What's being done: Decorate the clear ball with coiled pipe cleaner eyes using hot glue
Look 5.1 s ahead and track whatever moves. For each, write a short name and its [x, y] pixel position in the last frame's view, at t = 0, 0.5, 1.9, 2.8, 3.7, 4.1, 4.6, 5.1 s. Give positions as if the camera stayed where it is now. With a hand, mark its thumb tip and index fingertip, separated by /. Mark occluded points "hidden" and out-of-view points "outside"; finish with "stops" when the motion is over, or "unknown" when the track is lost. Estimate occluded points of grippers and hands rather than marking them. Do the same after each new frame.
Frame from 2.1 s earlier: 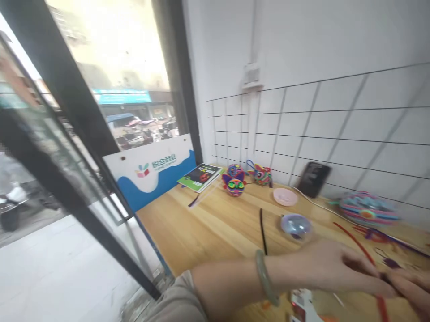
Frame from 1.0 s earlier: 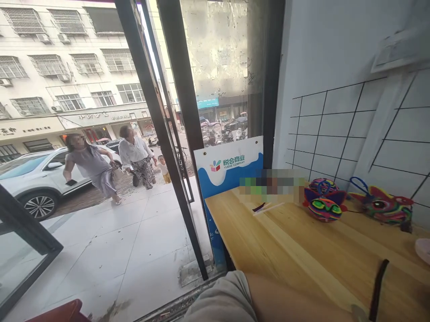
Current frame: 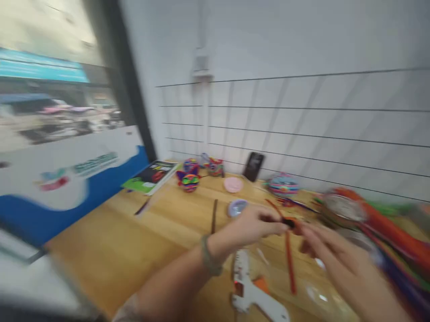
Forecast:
black and orange pipe cleaner coil: [289, 224] [292, 225] [294, 232] [291, 231] [285, 220] [265, 200] [254, 190] [241, 178]
orange pipe cleaner length: hidden hidden hidden hidden hidden [234, 241] [229, 233] [223, 222]
left hand: [300, 224]/[289, 225] [299, 233]/[287, 238] [305, 244]/[294, 252] [301, 238]/[288, 246] [294, 223]/[285, 235] [271, 201]/[265, 213] [259, 192]/[255, 198] [246, 181]/[242, 187]
right hand: [305, 250]/[298, 246] [301, 230]/[294, 240] [300, 235]/[288, 229] [298, 233]/[287, 225] [308, 228]/[295, 219] [298, 232]/[296, 242] [291, 245]/[288, 254] [325, 236]/[316, 233]

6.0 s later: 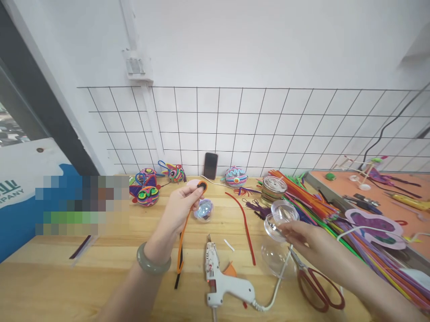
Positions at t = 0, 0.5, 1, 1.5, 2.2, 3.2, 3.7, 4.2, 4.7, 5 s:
black and orange pipe cleaner coil: [202, 186] [204, 188] [206, 189] [218, 198] [238, 217] [249, 225] [241, 219] [219, 202] [215, 203] [214, 205]
orange pipe cleaner length: [181, 243] [183, 247] [185, 245] [187, 252] [199, 268] [206, 284] [200, 281] [177, 260] [187, 255] [193, 253]
red-handled scissors: [313, 281] [309, 279] [351, 286] [292, 276] [275, 261] [279, 267] [280, 277] outside [303, 306] [303, 306]
left hand: [206, 189]/[206, 194] [208, 190]/[210, 194] [209, 192]/[209, 196] [221, 201]/[219, 208] [237, 217]/[233, 228] [251, 227]/[244, 234] [245, 222]/[239, 228] [223, 205]/[221, 210] [217, 203]/[216, 211] [216, 207]/[217, 213]
right hand: [288, 239]/[279, 237] [311, 280]/[306, 281] [341, 283]/[337, 280] [281, 279]/[265, 247] [262, 265]/[251, 242] [260, 261]/[246, 241] [274, 278]/[258, 248] outside/[306, 321] [295, 277]/[284, 278] [241, 221]/[235, 213]

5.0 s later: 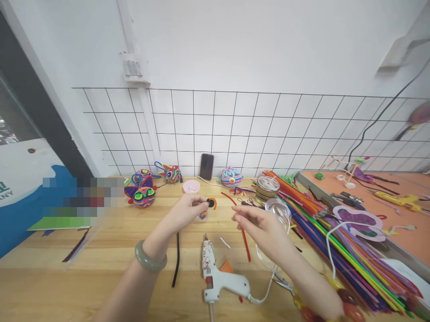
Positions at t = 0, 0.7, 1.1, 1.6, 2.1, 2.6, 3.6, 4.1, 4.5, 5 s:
black and orange pipe cleaner coil: [211, 203] [219, 206] [221, 206] [226, 213] [226, 210] [227, 210] [229, 209] [229, 207] stops
orange pipe cleaner length: [191, 247] [204, 242] stops
left hand: [212, 205]/[213, 211] [219, 208]/[218, 215] [221, 210]/[221, 216] [228, 212]/[226, 213] [229, 205]/[225, 211] [231, 206]/[228, 211] [230, 205]/[233, 211] [229, 204]/[233, 208] [231, 206]/[234, 207] [231, 204]/[232, 205]
right hand: [236, 217]/[230, 210] [222, 211]/[218, 199] [224, 211]/[220, 204] [225, 215]/[225, 219] [227, 211]/[226, 216] [228, 212]/[228, 214] [231, 208]/[233, 213] [233, 206]/[233, 211] stops

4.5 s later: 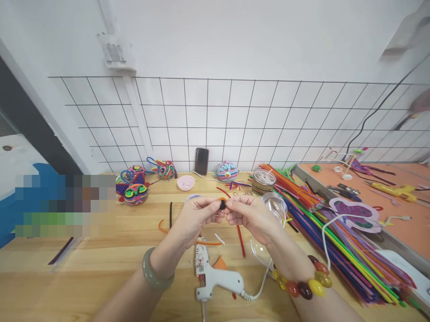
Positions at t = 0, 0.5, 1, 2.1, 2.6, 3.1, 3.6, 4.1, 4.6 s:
left hand: [223, 203]/[226, 204] [222, 201]/[224, 202] [225, 204]/[223, 199] [225, 207]/[217, 193] [225, 210]/[217, 193] [225, 213]/[218, 194] [223, 204]/[212, 188] [228, 205]/[229, 205] [226, 206]/[229, 210]
right hand: [226, 202]/[226, 208] [225, 201]/[226, 206] [224, 202]/[224, 205] [222, 204]/[223, 210] [223, 205]/[226, 212] [223, 206]/[224, 212] [222, 203]/[221, 208] [228, 210]/[229, 216] [226, 212]/[226, 218]

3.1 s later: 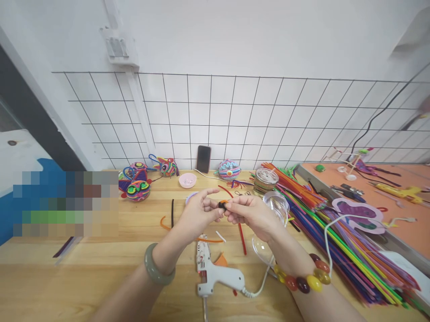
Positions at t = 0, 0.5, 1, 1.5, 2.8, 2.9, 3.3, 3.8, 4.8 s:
left hand: [227, 211]/[220, 192] [226, 202]/[214, 185] [231, 203]/[232, 203] [229, 204]/[231, 208] [225, 200]/[229, 208] [226, 201]/[230, 209] [226, 201]/[225, 207] [224, 198]/[226, 205] [226, 205]/[227, 209]
right hand: [225, 204]/[226, 210] [224, 200]/[224, 206] [230, 208]/[231, 214] [228, 209]/[228, 216] [231, 212]/[231, 216] [230, 212]/[231, 217] [227, 206]/[227, 215] stops

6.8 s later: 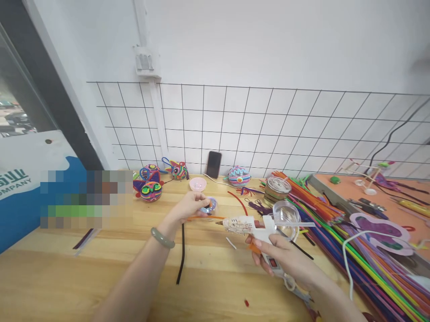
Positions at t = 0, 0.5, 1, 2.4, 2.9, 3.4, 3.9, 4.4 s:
black and orange pipe cleaner coil: [209, 205] [217, 217] [218, 205] [221, 198] stops
white hot glue gun: [259, 233] [269, 224] [279, 219] [266, 234] stops
iridescent clear ball: [208, 207] [200, 230] stops
left hand: [216, 201]/[212, 205] [226, 213]/[220, 215] [224, 200]/[219, 205] [223, 193]/[221, 197] stops
right hand: [252, 239]/[256, 263] [261, 230]/[261, 248] [268, 225]/[255, 224] [258, 247]/[256, 249] [258, 246]/[254, 246] [258, 246]/[256, 250] stops

